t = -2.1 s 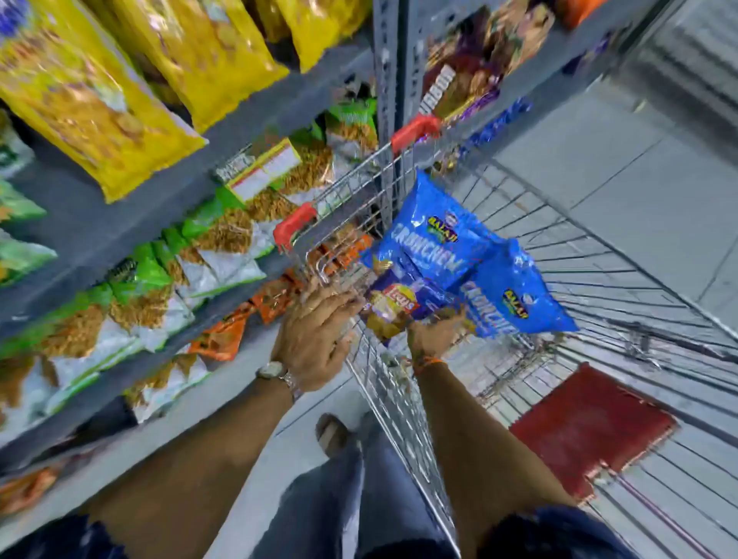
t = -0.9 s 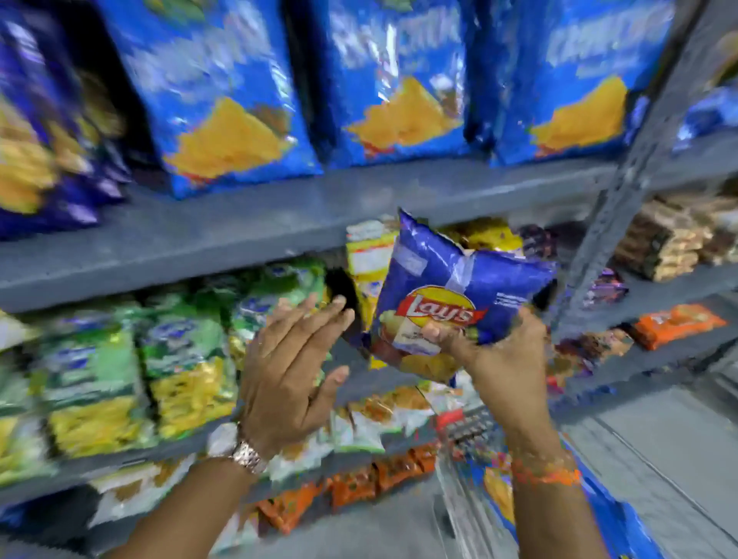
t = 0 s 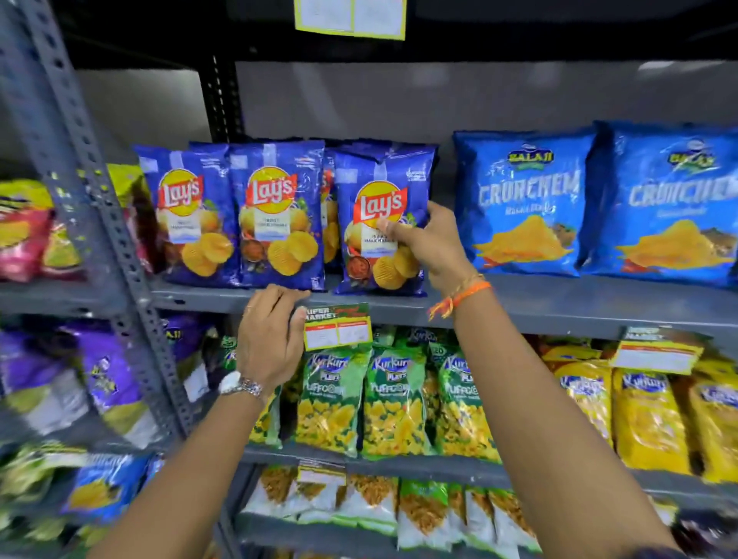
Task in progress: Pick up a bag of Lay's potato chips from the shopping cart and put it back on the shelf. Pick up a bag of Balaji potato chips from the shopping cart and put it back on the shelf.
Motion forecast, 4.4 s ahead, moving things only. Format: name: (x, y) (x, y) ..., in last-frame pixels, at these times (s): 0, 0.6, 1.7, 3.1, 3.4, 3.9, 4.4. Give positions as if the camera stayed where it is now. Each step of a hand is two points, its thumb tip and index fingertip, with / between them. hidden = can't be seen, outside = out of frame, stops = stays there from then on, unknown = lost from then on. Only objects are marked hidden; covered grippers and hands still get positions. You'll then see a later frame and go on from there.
dark blue Lay's chips bag: (382, 219) (385, 217) hidden hidden hidden (652, 219) (652, 219)
blue Balaji Crunchem chips bag: outside outside outside outside outside outside (723, 218)
left hand: (296, 303)/(301, 294) (306, 296)/(317, 287) outside outside outside/(737, 503) (621, 334)/(611, 303) (584, 330)/(583, 307)
right hand: (380, 230)/(393, 213) (408, 208)/(444, 193) outside outside outside outside outside

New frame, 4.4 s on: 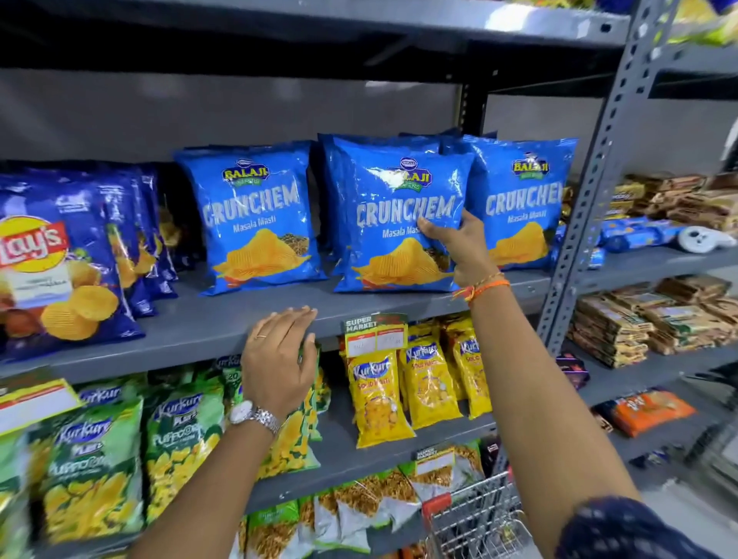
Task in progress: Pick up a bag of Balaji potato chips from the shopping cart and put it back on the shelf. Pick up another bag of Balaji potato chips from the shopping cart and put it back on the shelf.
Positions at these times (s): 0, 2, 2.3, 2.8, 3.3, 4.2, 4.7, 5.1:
blue Balaji Crunchem chips bag: hidden outside outside outside (530, 396) (260, 229) (266, 231) (266, 231)
left hand: (306, 334)/(309, 311) outside outside outside (400, 458)/(394, 411) (208, 359)/(190, 342) (264, 357)/(253, 333) (288, 341)/(281, 325)
right hand: (419, 228)/(426, 216) outside outside outside (534, 416)/(555, 401) (277, 225)/(297, 211) (345, 213)/(378, 195) (410, 233)/(455, 220)

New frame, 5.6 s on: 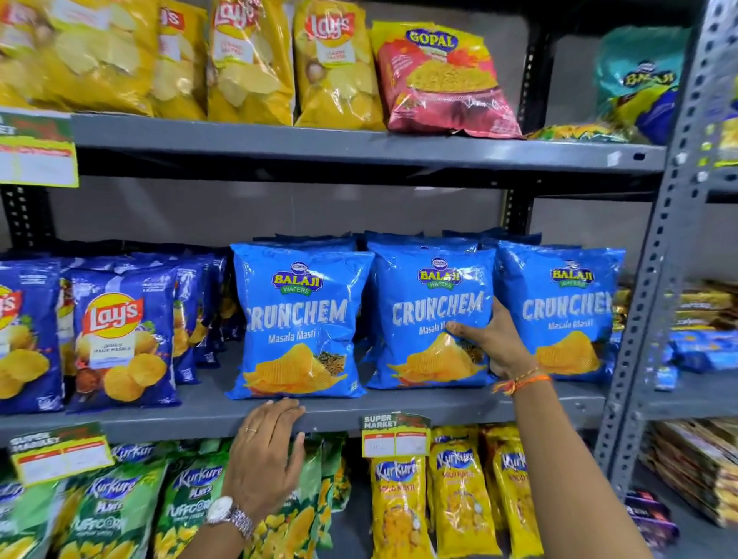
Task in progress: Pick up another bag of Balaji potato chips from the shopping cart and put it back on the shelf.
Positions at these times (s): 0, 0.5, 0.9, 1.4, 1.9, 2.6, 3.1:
blue Balaji Crunchem chips bag: (300, 319) (300, 319) (300, 319) (291, 318) (289, 318) stops
left hand: (300, 427)/(299, 410) (300, 428)/(296, 409) (264, 437)/(269, 410) (237, 439)/(247, 412) (232, 444)/(242, 411) (18, 452)/(40, 418) (21, 444)/(40, 420)
right hand: (448, 330)/(458, 303) (445, 325)/(483, 292) (324, 342)/(380, 292) (286, 362)/(319, 275) (286, 358)/(332, 274) (111, 371)/(178, 324) (115, 367)/(148, 344)

